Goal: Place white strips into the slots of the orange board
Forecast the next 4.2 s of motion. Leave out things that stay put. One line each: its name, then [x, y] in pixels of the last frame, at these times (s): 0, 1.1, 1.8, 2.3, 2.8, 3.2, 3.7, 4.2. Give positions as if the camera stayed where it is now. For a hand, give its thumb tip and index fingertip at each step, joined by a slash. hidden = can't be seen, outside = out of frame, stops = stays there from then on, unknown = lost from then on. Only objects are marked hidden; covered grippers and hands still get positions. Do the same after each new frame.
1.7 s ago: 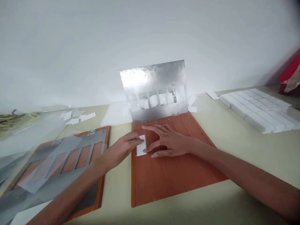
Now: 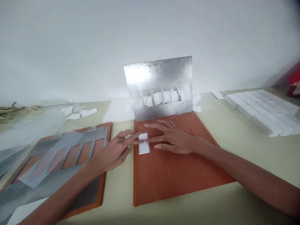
white rectangular strip: [143, 144] [143, 144] [159, 151] [167, 152] [162, 154] [158, 157] [152, 155] [154, 159]
left hand: [126, 144]/[142, 129] [144, 141]/[147, 130] [166, 141]/[158, 147] [168, 141]/[163, 148] [162, 140]/[156, 155] [154, 145]/[145, 162] [148, 168]/[145, 164] [147, 171]/[146, 172]
right hand: [157, 148]/[147, 144] [162, 139]/[151, 136] [156, 155]/[166, 158] [168, 152]/[174, 158] [166, 173]/[169, 169] [159, 168]/[166, 168] [155, 160]/[157, 156] [153, 165]/[153, 170]

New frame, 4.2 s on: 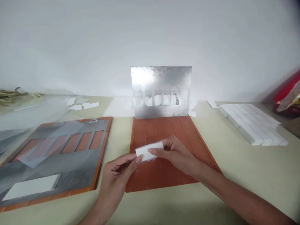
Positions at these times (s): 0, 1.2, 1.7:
white rectangular strip: [150, 151] [152, 156] [160, 138]
left hand: [142, 160]/[141, 162] [144, 167]/[143, 161] [133, 157]/[131, 148]
right hand: [149, 153]/[148, 159] [148, 158]/[152, 160] [166, 137]/[163, 137]

